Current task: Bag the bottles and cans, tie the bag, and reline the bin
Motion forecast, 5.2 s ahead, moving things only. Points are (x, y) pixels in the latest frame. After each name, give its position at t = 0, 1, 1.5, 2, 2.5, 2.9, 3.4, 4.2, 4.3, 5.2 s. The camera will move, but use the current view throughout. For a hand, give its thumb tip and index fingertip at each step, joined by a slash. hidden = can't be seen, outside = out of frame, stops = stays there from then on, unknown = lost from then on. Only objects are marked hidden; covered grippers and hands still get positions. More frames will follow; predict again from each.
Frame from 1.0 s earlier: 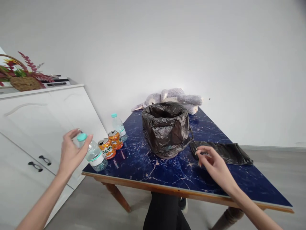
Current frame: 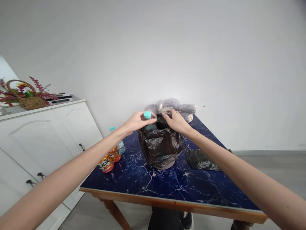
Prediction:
clear bottle with teal cap: (119, 144) (113, 112) (151, 124) (153, 122) (147, 125) stops
orange soda can: (114, 155) (114, 155) (114, 155) (114, 155) (114, 155) (112, 155) (121, 114) (152, 130) stops
orange soda can: (106, 164) (106, 164) (106, 164) (106, 164) (106, 164) (106, 164) (106, 164) (103, 165) (103, 165) (159, 120)
left hand: (157, 121)/(157, 118) (104, 103)/(98, 98) (151, 120)/(150, 117) (154, 117)/(154, 113) (122, 125)/(122, 123) (116, 151)/(110, 144) (123, 114)/(117, 104) (111, 163)/(108, 151) (108, 164)/(107, 154) (158, 118)/(154, 105)
right hand: (164, 114)/(165, 111) (170, 121)/(169, 117) (169, 121)/(167, 119) (170, 122)/(167, 121) (171, 122)/(167, 122) (172, 123)/(168, 123) (172, 123)/(168, 123) (172, 122)/(168, 123) (172, 123)/(168, 123) (172, 119)/(168, 119)

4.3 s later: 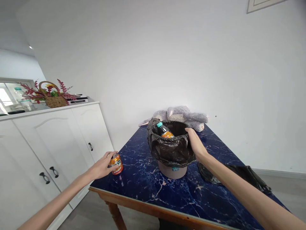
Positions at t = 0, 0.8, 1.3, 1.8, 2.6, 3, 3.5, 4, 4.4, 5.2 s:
black trash bag: (171, 146) (171, 146) (172, 145) (175, 134) (171, 114) (172, 118) (174, 136) (173, 138) (173, 137) (169, 121)
orange soda can: (116, 164) (174, 125) (175, 131) hidden hidden hidden hidden hidden hidden hidden
left hand: (120, 164)/(119, 154) (174, 124)/(170, 110) (153, 119)/(149, 123) (153, 125)/(153, 123) (141, 102)/(137, 102) (131, 116)/(129, 112) (127, 137)/(125, 133) (137, 149)/(143, 143) (155, 142)/(155, 135) (146, 109)/(149, 107)
right hand: (187, 129)/(182, 129) (188, 126)/(182, 125) (192, 138)/(191, 143) (197, 121)/(202, 118) (208, 89)/(217, 82) (219, 109)/(218, 101) (227, 131)/(229, 135) (216, 116)/(221, 123) (228, 139)/(206, 136) (196, 102)/(190, 102)

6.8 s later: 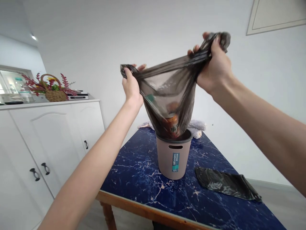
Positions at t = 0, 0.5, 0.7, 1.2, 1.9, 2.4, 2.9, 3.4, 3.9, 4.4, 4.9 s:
black trash bag: (170, 97) (136, 171) (134, 176) (140, 161) (139, 164) (142, 170) (145, 170) (141, 173) stops
left hand: (122, 66)/(134, 64) (107, 106)/(103, 106) (114, 120)/(112, 122) (142, 136)/(140, 133) (137, 135)/(136, 139) (146, 155)/(125, 136) (138, 149)/(139, 153) (134, 146)/(135, 150) (140, 145)/(142, 146) (136, 139)/(139, 143) (138, 139)/(141, 140)
right hand: (217, 42)/(202, 38) (168, 92)/(163, 94) (154, 115)/(152, 120) (139, 141)/(137, 135) (126, 154)/(129, 143) (133, 132)/(129, 143) (140, 147)/(140, 153) (152, 149)/(144, 145) (143, 143)/(141, 142) (139, 147)/(138, 146) (148, 142)/(140, 139)

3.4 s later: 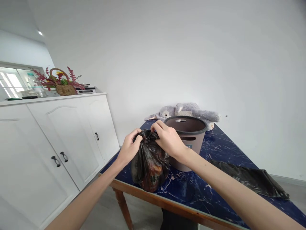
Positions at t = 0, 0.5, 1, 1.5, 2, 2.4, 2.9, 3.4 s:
left hand: (142, 135)/(143, 140) (149, 134)/(151, 136) (144, 128)/(147, 132) (146, 128)/(149, 129) (142, 124)/(142, 129) (146, 127)/(146, 139) (146, 121)/(150, 127) (131, 126)/(132, 136)
right hand: (161, 139)/(153, 135) (152, 132)/(150, 132) (148, 136)/(146, 135) (157, 131)/(148, 129) (153, 134)/(144, 135) (155, 131)/(153, 132) (154, 131)/(148, 131) (166, 155)/(158, 154)

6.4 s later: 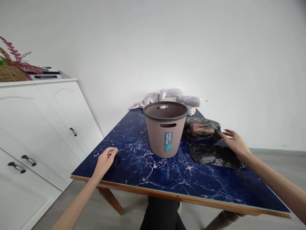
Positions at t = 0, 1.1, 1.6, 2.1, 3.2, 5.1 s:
black trash bag: (202, 129) (214, 131) stops
folded black trash bag: (216, 155) (205, 165) (169, 180) (169, 194) (179, 194) (132, 195)
left hand: (118, 149)/(117, 151) (154, 176)/(160, 174) (158, 184)/(160, 172) (134, 171)/(135, 165) (162, 187)/(156, 155) (91, 123)/(98, 133)
right hand: (219, 133)/(221, 131) (198, 186)/(197, 175) (186, 209)/(191, 194) (218, 192)/(210, 193) (192, 192)/(195, 193) (184, 178)/(177, 179)

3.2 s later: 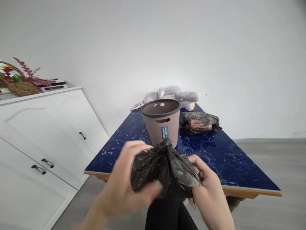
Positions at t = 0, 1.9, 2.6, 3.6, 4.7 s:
folded black trash bag: (165, 171) (134, 175) (150, 175) (151, 157) (176, 175)
left hand: (154, 169)/(149, 145) (97, 124)/(103, 132) (106, 125)/(104, 121) (119, 154)/(114, 163) (155, 156)/(152, 163)
right hand: (179, 172)/(182, 173) (172, 162)/(170, 165) (182, 137)/(179, 131) (196, 134)/(195, 122) (189, 145)/(191, 125)

